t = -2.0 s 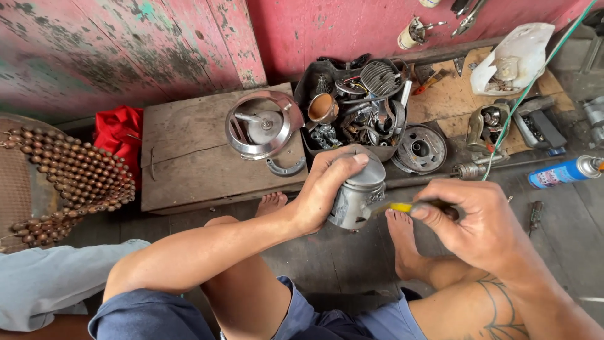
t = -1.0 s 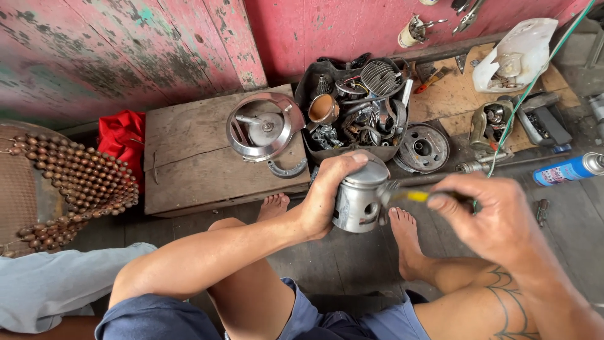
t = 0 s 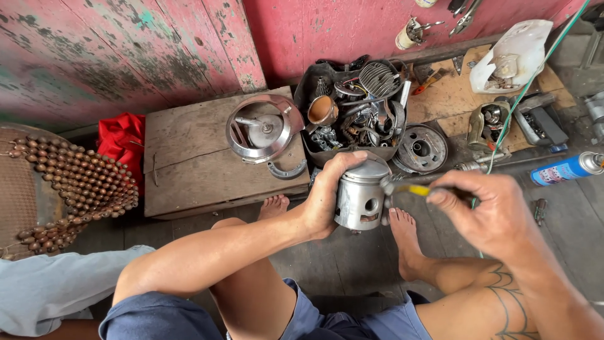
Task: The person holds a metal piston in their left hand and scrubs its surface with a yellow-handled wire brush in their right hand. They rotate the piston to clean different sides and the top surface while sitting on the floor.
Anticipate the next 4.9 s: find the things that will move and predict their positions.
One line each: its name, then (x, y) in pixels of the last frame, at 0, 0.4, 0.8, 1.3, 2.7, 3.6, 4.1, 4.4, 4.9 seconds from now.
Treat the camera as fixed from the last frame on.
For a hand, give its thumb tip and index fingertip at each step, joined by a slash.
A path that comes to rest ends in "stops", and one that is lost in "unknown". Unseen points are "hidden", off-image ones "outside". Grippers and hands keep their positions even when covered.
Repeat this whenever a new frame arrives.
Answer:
silver metal piston: (361, 195) (361, 192) (364, 187) (369, 186) (370, 173) (383, 188) (379, 188) stops
yellow-handled wire brush: (427, 192) (427, 189) (434, 189) (426, 199) (443, 207) (440, 215) (414, 237) (437, 218) (424, 233)
left hand: (366, 154)/(386, 182) (361, 151)/(387, 175) (359, 132)/(392, 183) (369, 138)/(378, 168) (371, 148)/(383, 145) (383, 164)/(389, 157) (388, 166)/(383, 153) (390, 166)/(385, 155) (387, 166)/(378, 159)
right hand: (429, 198)/(428, 195) (429, 196)/(425, 194) (437, 194)/(437, 194) (428, 208)/(434, 206) (452, 209)/(454, 207) (441, 219)/(457, 223) (421, 238)/(435, 242) (444, 225)/(453, 221) (428, 239)/(436, 241)

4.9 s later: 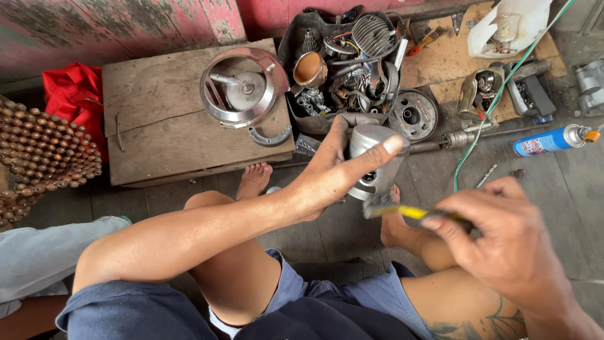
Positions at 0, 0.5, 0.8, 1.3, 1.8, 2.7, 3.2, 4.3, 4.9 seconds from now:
silver metal piston: (376, 164) (376, 162) (375, 155) (375, 155) (376, 163) (371, 151) (376, 149) stops
yellow-handled wire brush: (420, 214) (434, 205) (438, 200) (419, 212) (430, 207) (441, 197) (459, 191) (451, 194) (429, 195)
left hand: (391, 143)/(378, 132) (396, 147)/(394, 131) (395, 142)/(381, 120) (390, 139)/(380, 122) (390, 144)/(378, 134) (371, 127)/(370, 115) (389, 138)/(379, 118) (391, 136)/(377, 113) (390, 138)/(377, 119)
right hand: (425, 221)/(433, 223) (445, 214)/(448, 211) (444, 210)/(451, 207) (429, 214)/(441, 223) (436, 214)/(443, 216) (441, 205)/(450, 205) (465, 200)/(471, 196) (449, 207)/(460, 203) (435, 200)/(446, 205)

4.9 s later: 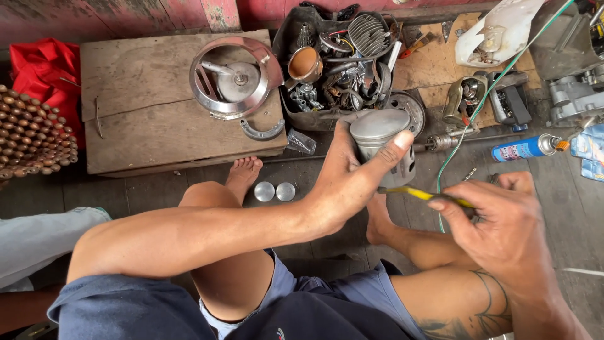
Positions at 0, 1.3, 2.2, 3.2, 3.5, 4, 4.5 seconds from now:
silver metal piston: (384, 146) (371, 146) (366, 147) (371, 145) (366, 140) (385, 161) (395, 165)
yellow-handled wire brush: (427, 196) (427, 204) (421, 202) (429, 199) (426, 191) (443, 179) (463, 172)
left hand: (402, 137)/(384, 119) (408, 137)/(370, 128) (403, 133)/(388, 138) (411, 136)/(366, 130) (404, 129)/(358, 124) (389, 107)/(378, 135) (418, 154)/(396, 139)
right hand: (433, 201)/(442, 206) (432, 208)/(439, 213) (425, 205)/(429, 212) (434, 203)/(439, 212) (431, 195)/(435, 204) (446, 182)/(448, 180) (466, 176)/(461, 187)

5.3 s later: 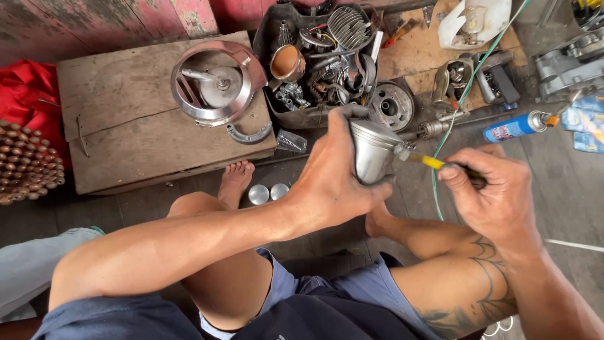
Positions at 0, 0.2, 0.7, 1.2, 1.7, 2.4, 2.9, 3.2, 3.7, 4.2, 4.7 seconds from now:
silver metal piston: (374, 151) (370, 152) (369, 151) (373, 157) (375, 157) (380, 166) (378, 161) (380, 166) (388, 175) (384, 177) (386, 183)
yellow-handled wire brush: (439, 165) (433, 168) (435, 165) (429, 174) (418, 194) (443, 180) (435, 188) (419, 205) (452, 179) (427, 208) (434, 209)
left hand: (391, 184)/(364, 119) (385, 183)/(362, 120) (388, 181)/(363, 114) (383, 199)/(373, 122) (381, 199)/(371, 114) (367, 203)/(379, 118) (373, 197)/(376, 114) (365, 200)/(382, 123) (344, 176)/(395, 128) (344, 167)/(398, 137) (363, 158)/(399, 142)
right hand: (440, 169)/(444, 171) (433, 171)/(437, 175) (437, 169)/(439, 177) (431, 179)/(435, 180) (419, 201)/(425, 201) (448, 186)/(449, 187) (440, 195)/(442, 193) (419, 210)/(427, 216) (453, 184)/(459, 191) (430, 214)/(438, 218) (442, 209)/(449, 211)

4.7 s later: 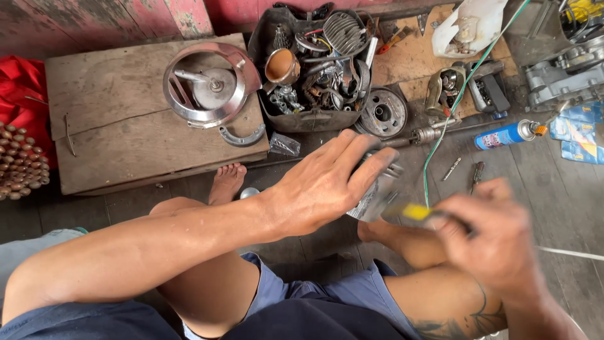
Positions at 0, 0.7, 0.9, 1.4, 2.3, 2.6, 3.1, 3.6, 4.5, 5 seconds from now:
yellow-handled wire brush: (423, 215) (446, 195) (449, 198) (435, 203) (418, 228) (422, 225) (438, 205) (415, 238) (433, 221) (416, 230)
left hand: (353, 164)/(388, 149) (376, 244)/(384, 143) (384, 247)/(398, 150) (375, 233)/(386, 154) (338, 223)/(388, 158) (330, 218)/(386, 158) (359, 210)/(378, 147) (384, 239)/(388, 151) (371, 225)/(391, 151) (337, 203)/(394, 155)
right hand: (430, 216)/(437, 218) (450, 200)/(453, 205) (455, 204)/(451, 210) (437, 209)/(445, 213) (426, 229)/(432, 233) (429, 228)/(435, 224) (441, 212)/(448, 214) (421, 242)/(430, 246) (438, 224)/(443, 220) (431, 226)/(434, 237)

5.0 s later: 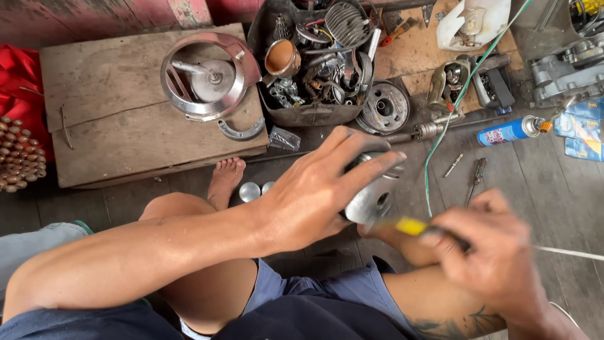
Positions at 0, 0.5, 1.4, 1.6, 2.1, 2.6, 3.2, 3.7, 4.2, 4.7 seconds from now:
silver metal piston: (374, 191) (371, 186) (379, 178) (382, 179) (376, 199) (378, 198) (379, 198) (383, 198) (383, 199) (384, 187)
yellow-handled wire brush: (417, 229) (417, 214) (401, 222) (403, 220) (417, 217) (405, 223) (406, 225) (432, 212) (424, 230) (444, 222)
left hand: (337, 200)/(396, 151) (345, 183)/(398, 156) (377, 187)/(408, 164) (388, 194)/(408, 165) (372, 186)/(403, 162) (376, 187)/(403, 166) (362, 196)/(395, 160) (365, 194)/(389, 155) (384, 232)/(380, 151) (380, 208)/(374, 136)
right hand: (433, 225)/(435, 236) (422, 217)/(434, 224) (412, 231)/(423, 235) (409, 228)/(427, 236) (426, 222)/(439, 233) (410, 229)/(435, 249) (414, 235)/(430, 245) (440, 220)/(447, 222) (431, 237)/(441, 240) (451, 228)/(459, 241)

